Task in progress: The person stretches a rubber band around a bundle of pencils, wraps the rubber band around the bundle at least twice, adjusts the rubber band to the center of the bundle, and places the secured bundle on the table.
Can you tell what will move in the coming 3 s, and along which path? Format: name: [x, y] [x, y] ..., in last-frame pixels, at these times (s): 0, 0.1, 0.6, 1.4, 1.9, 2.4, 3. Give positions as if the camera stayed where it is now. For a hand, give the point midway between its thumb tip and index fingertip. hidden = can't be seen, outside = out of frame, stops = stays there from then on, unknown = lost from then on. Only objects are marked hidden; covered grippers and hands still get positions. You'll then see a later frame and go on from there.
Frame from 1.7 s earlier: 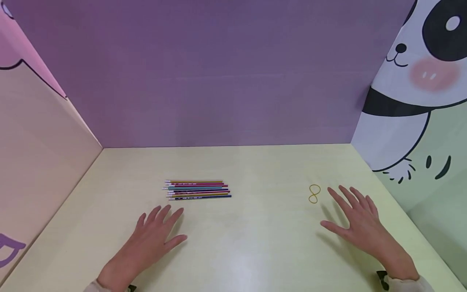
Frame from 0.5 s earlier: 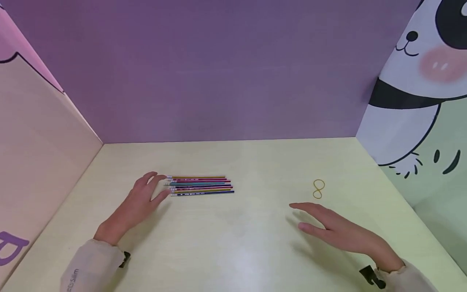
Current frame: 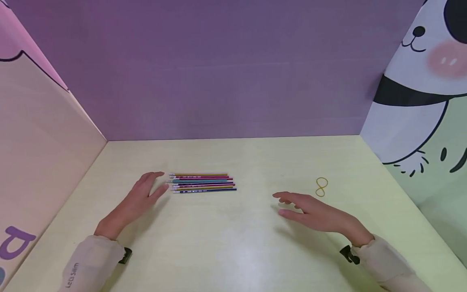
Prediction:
left hand: [162, 178] [162, 178] [158, 173] [157, 178] [164, 171] [161, 164] [161, 163]
right hand: [269, 201] [265, 198] [244, 164] [227, 163] stops

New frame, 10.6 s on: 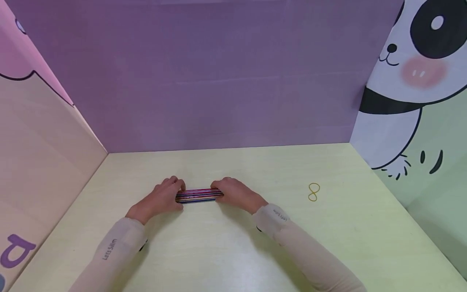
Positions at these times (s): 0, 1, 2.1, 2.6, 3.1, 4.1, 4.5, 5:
bundle of colored pencils: [199, 195] [200, 198] [209, 195] [216, 204] [227, 203] [246, 204] [246, 207] [243, 212]
left hand: [178, 197] [179, 198] [192, 206] [208, 214] [217, 217] [240, 219] [243, 220] [253, 217]
right hand: [209, 194] [212, 197] [219, 196] [230, 197] [237, 194] [245, 155] [242, 161] [236, 163]

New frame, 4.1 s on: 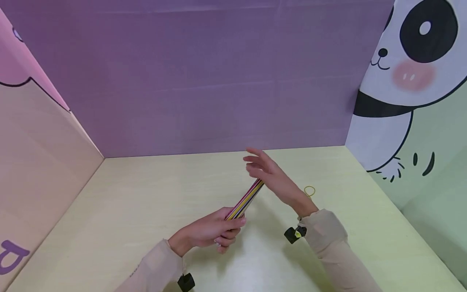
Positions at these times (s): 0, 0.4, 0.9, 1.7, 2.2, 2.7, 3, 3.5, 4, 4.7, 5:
bundle of colored pencils: [240, 208] [240, 211] [238, 216] [238, 216] [238, 223] [238, 227] [237, 230] [235, 232] [223, 217] [213, 206] [214, 208]
left hand: [234, 223] [237, 224] [248, 221] [248, 217] [253, 218] [253, 217] [253, 217] [250, 219] [236, 202] [223, 191] [224, 192]
right hand: [239, 159] [236, 164] [231, 167] [235, 162] [225, 181] [224, 185] [222, 189] [236, 164] [254, 158] [290, 178] [297, 184]

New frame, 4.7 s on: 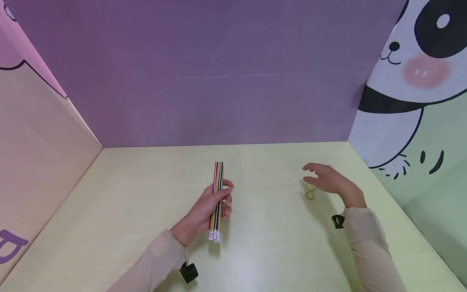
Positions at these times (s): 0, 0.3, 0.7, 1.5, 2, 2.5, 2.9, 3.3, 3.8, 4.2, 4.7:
bundle of colored pencils: [217, 202] [217, 204] [220, 207] [222, 208] [223, 209] [225, 211] [226, 212] [228, 215] [233, 219] [237, 225] [239, 229]
yellow rubber band: [311, 191] [311, 191] [313, 191] [304, 189] [301, 177] [307, 170] [302, 170] [286, 178] [276, 181] [267, 184] [257, 198]
left hand: [227, 186] [228, 187] [232, 190] [234, 191] [235, 193] [237, 196] [238, 198] [240, 200] [246, 207] [251, 215] [255, 221]
right hand: [295, 174] [301, 179] [304, 186] [305, 185] [296, 167] [299, 151] [289, 167] [274, 177] [265, 182] [256, 184] [244, 196]

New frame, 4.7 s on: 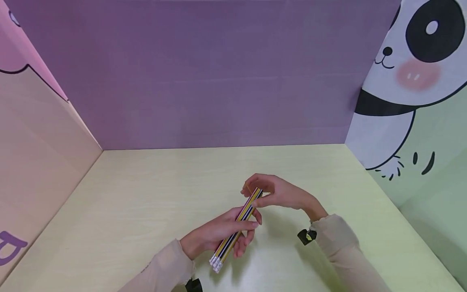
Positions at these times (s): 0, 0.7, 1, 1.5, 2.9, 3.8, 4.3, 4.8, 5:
bundle of colored pencils: [237, 229] [228, 218] [220, 209] [210, 201] [205, 193] [215, 202] [222, 206] [226, 213] [226, 211]
yellow rubber band: [253, 197] [244, 198] [241, 197] [235, 188] [236, 183] [241, 186] [251, 184] [247, 196] [241, 198]
left hand: [253, 221] [243, 211] [234, 206] [227, 195] [219, 188] [229, 199] [234, 206] [232, 210] [231, 209]
right hand: [242, 196] [232, 199] [230, 196] [227, 193] [237, 186] [240, 191] [245, 185] [239, 196] [236, 198]

